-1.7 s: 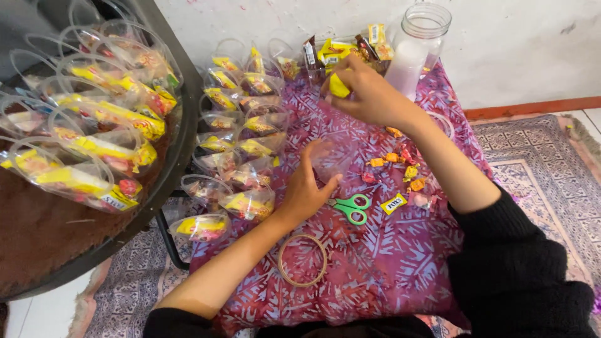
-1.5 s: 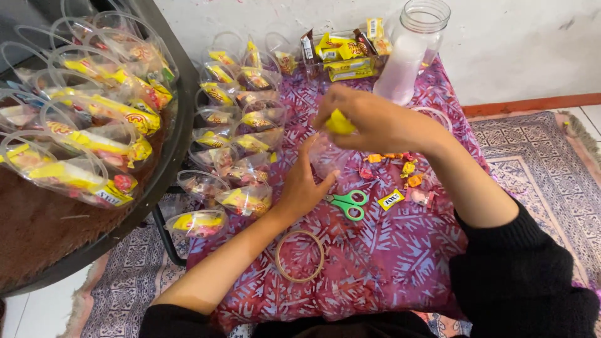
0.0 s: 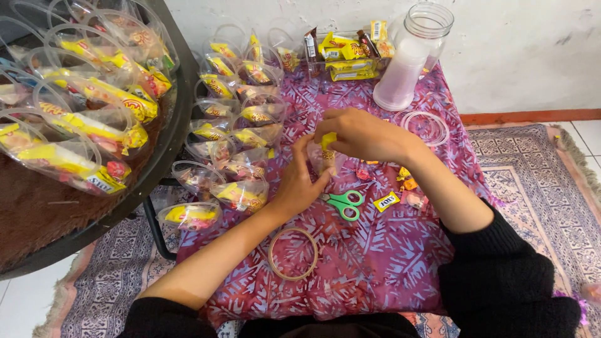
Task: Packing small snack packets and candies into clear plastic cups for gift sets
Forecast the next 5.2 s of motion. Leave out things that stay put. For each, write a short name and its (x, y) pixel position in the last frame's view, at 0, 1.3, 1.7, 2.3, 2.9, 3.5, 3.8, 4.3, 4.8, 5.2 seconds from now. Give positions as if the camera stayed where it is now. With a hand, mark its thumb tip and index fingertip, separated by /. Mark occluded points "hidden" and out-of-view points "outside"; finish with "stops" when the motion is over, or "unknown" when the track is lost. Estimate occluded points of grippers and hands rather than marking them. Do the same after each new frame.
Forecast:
pale pink wrapped candy: (414, 200) (414, 200) (414, 200) (414, 200) (414, 200) (414, 200) (374, 184) stops
orange wrapped candy: (372, 162) (372, 162) (372, 162) (372, 162) (372, 162) (372, 162) (369, 158) (352, 144) stops
small yellow wrapped candy: (404, 173) (404, 173) (404, 173) (404, 173) (404, 173) (404, 173) (378, 164) (362, 142) stops
left hand: (331, 173)/(313, 135) (337, 173)/(319, 137) (338, 172)/(322, 136) (340, 175)/(324, 137) stops
right hand: (330, 149)/(319, 140) (330, 143)/(329, 141) (330, 141)/(328, 138) (329, 142)/(330, 139) (341, 133)/(338, 119) (424, 210)/(402, 164) (386, 173)/(376, 158) (432, 162)/(423, 160) (440, 153)/(445, 157) (403, 154)/(394, 143)

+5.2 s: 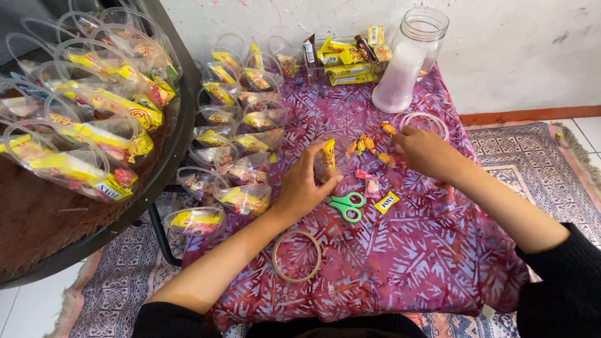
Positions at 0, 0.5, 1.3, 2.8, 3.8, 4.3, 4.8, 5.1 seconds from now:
yellow Fox's candy: (387, 202) (381, 194) (369, 170) stops
red-pink wrapped candy: (398, 158) (379, 163) stops
pale yellow wafer packet: (377, 35) (377, 35) (377, 35) (345, 35) (325, 97) stops
right hand: (402, 155)/(394, 145) (388, 200)/(362, 186) (376, 138)/(369, 129) (343, 63)/(364, 60) (352, 135)/(346, 123) (355, 136)/(340, 124) (365, 157)/(346, 141) (357, 138)/(347, 136)

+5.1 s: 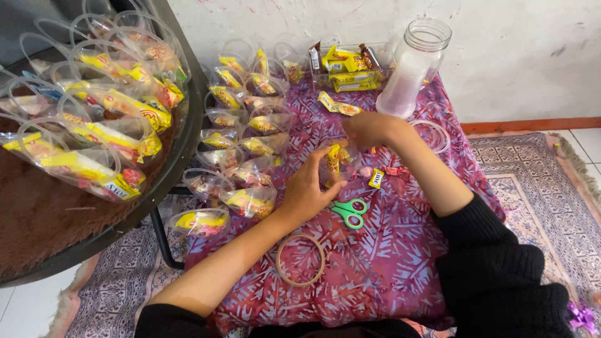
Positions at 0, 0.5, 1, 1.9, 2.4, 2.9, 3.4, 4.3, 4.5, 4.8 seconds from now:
right hand: (361, 145)/(351, 143) (356, 138)/(345, 129) (348, 136)/(335, 133) (414, 56)/(414, 60) (436, 118)/(434, 115) (432, 125)/(427, 118) (432, 115)/(428, 114) (369, 111)/(364, 108) (360, 130)/(351, 128) (355, 143)/(354, 139)

